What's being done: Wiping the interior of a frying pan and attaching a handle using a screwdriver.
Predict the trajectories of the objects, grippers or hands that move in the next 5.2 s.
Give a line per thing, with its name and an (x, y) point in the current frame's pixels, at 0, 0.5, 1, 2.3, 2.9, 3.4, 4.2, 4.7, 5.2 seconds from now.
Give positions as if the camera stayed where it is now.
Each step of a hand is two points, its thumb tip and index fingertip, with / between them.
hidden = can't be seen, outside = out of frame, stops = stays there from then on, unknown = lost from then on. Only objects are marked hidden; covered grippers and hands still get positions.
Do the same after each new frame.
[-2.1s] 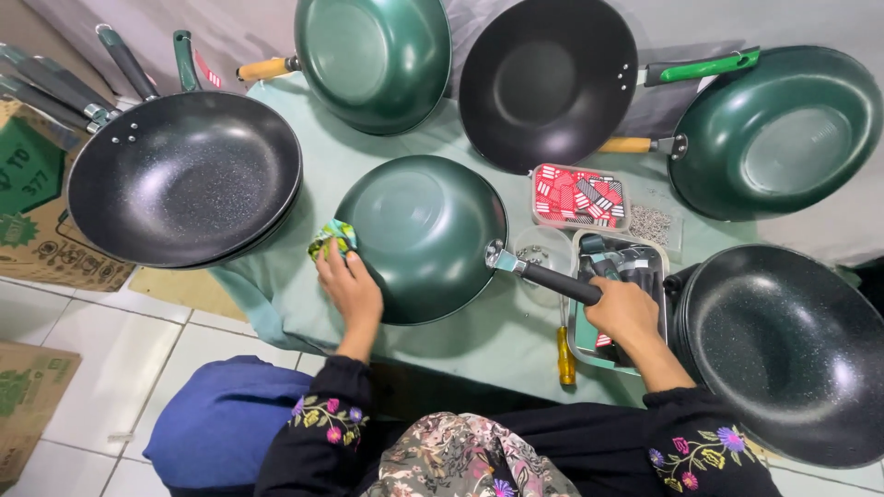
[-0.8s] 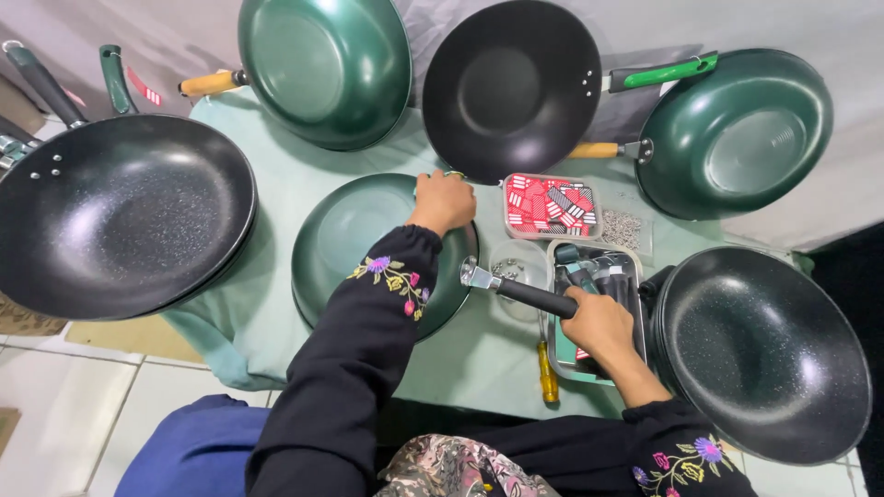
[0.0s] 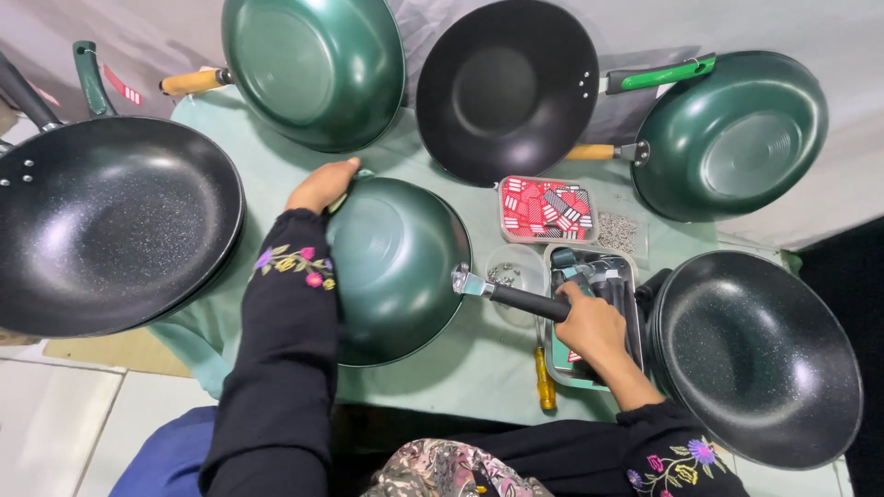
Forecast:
green patterned cloth: (345, 189) (289, 219) (273, 279) (463, 243) (472, 249) (472, 252) (475, 239) (469, 254) (462, 231)
left hand: (353, 160)/(350, 170) (283, 211)/(287, 206) (283, 285)/(270, 274) (474, 279)/(482, 267) (477, 284)/(485, 273) (477, 283)/(477, 280) (475, 276)/(476, 272) (468, 285)/(462, 289) (468, 274)/(470, 260)

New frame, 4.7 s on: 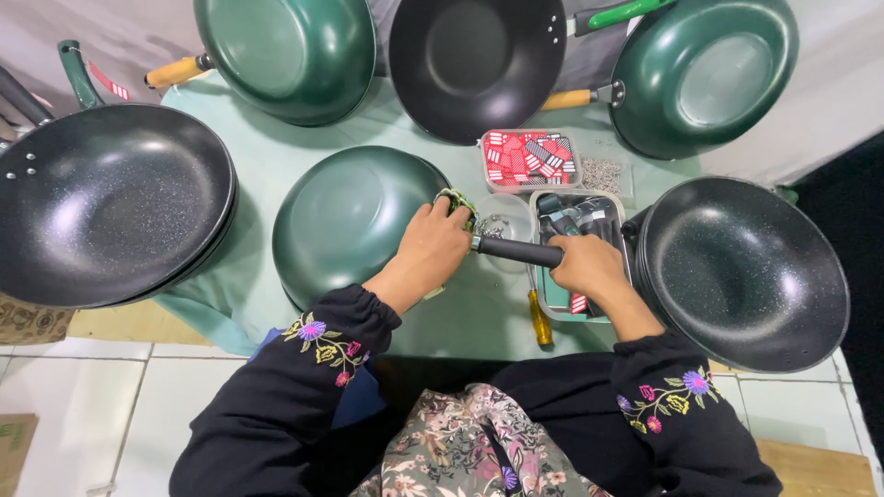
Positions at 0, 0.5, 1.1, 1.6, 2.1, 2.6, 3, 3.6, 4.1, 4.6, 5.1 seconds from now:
green patterned cloth: (456, 208) (448, 187) (441, 200) (457, 203) (451, 205) (417, 170) (430, 188) (412, 152) (407, 166) (450, 207) (446, 201)
left hand: (458, 239)/(453, 243) (457, 229)/(458, 216) (434, 247)/(443, 231) (459, 239)/(455, 238) (450, 237)/(445, 241) (426, 211)/(429, 195) (428, 244)/(444, 218) (409, 170)/(414, 156) (418, 202)/(419, 174) (450, 238)/(454, 235) (447, 242)/(456, 224)

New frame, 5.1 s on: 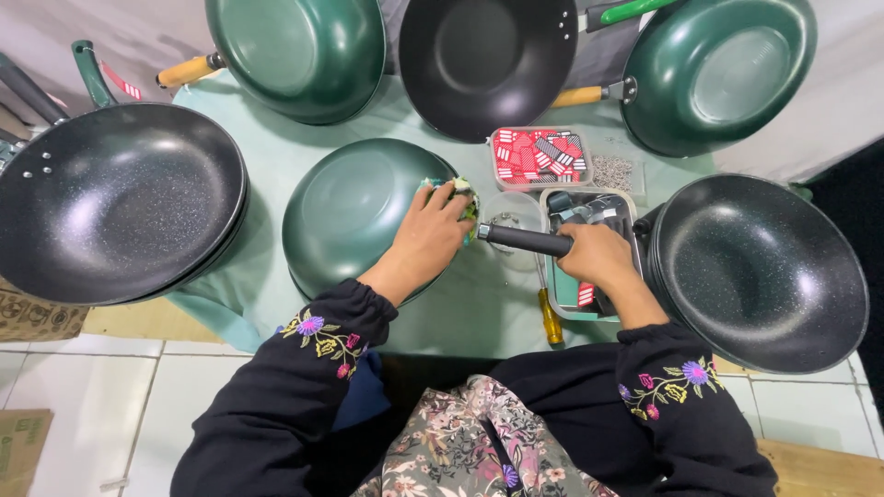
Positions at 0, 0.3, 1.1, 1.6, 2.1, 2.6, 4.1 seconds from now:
green patterned cloth: (457, 199) (459, 210) (463, 203) (472, 229) (412, 169) (371, 171) (307, 186)
left hand: (458, 240)/(468, 222) (453, 246)/(465, 234) (466, 233)/(467, 234) (464, 258)/(468, 260) (412, 207)/(418, 196) (390, 201)/(382, 177) (327, 200)/(312, 187)
right hand: (567, 260)/(560, 242) (565, 260)/(560, 243) (564, 259)/(560, 243) (565, 259)/(560, 243) (563, 259)/(561, 241) (561, 259)/(561, 240) (540, 255)/(560, 245)

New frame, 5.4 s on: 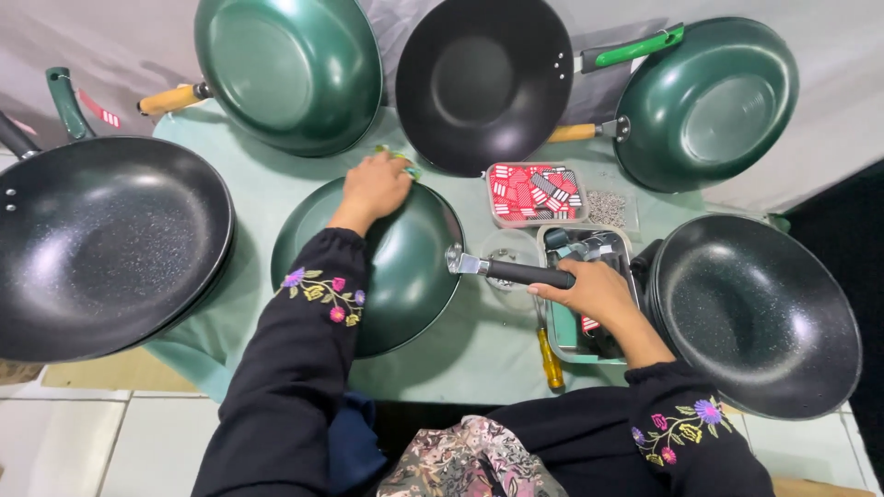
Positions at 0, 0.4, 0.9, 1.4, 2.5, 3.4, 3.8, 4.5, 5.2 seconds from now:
green patterned cloth: (399, 163) (328, 169) (276, 224) (386, 246) (461, 257) (506, 250) (564, 255) (503, 241) (546, 245)
left hand: (403, 173)/(409, 171) (330, 176)/(332, 168) (283, 236)/(274, 229) (397, 284)/(403, 254) (459, 288)/(465, 281) (499, 269)/(522, 259) (558, 282)/(581, 276) (500, 267)/(517, 256) (539, 269)/(561, 264)
right hand: (532, 289)/(557, 281) (529, 289)/(556, 284) (528, 289)/(555, 284) (527, 295)/(553, 290) (533, 297)/(553, 281) (599, 245)/(575, 254) (610, 248)/(591, 249) (618, 262)/(603, 255) (620, 262)/(605, 253)

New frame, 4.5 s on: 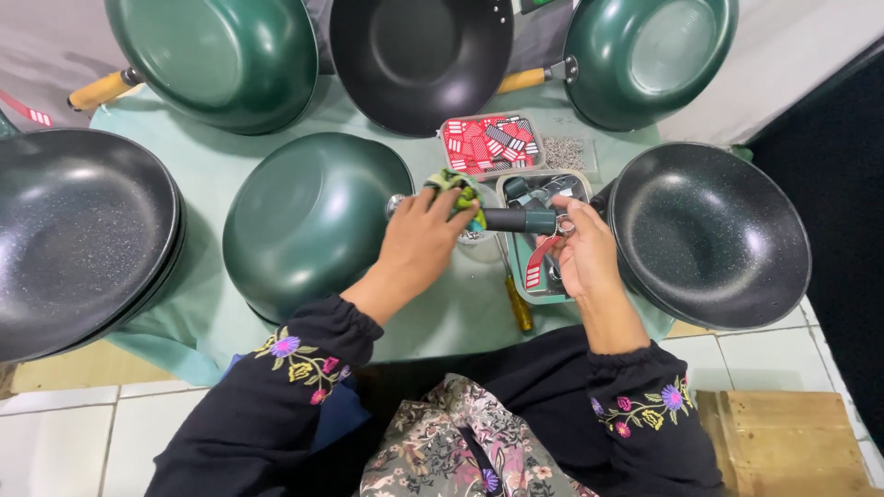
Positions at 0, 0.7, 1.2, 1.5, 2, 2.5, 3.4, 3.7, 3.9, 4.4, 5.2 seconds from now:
green patterned cloth: (454, 196) (496, 194) (519, 201) (471, 196) (445, 196) (535, 203) (464, 202) (435, 200) (437, 201) (513, 208) (481, 192)
left hand: (455, 223)/(470, 210) (492, 219)/(512, 211) (511, 231)/(526, 227) (468, 221)/(475, 220) (442, 218)/(453, 214) (529, 233)/(540, 231) (461, 227)/(468, 228) (418, 233)/(437, 223) (418, 237)/(438, 224) (499, 244)/(525, 238) (481, 219)/(490, 210)

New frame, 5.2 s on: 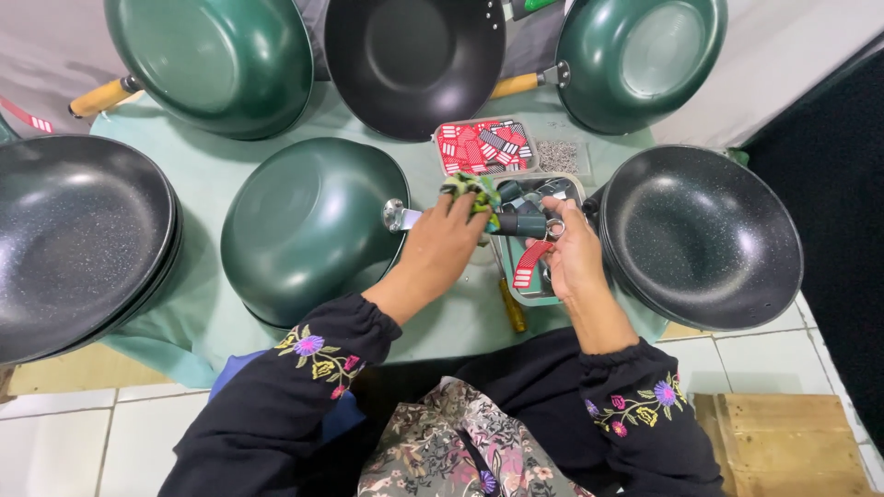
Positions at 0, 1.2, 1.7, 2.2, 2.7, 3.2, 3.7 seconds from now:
green patterned cloth: (472, 196) (510, 205) (504, 209) (433, 195) (408, 191) (410, 189) (413, 178)
left hand: (473, 222)/(481, 214) (515, 239)/(522, 234) (504, 236)/(501, 244) (428, 215)/(431, 220) (406, 219)/(413, 225) (413, 199)/(422, 211) (412, 188)/(417, 203)
right hand: (570, 206)/(549, 202) (566, 203)/(548, 200) (566, 203)/(545, 200) (569, 204)/(545, 201) (567, 206)/(543, 202) (564, 205)/(546, 200) (527, 218)/(555, 185)

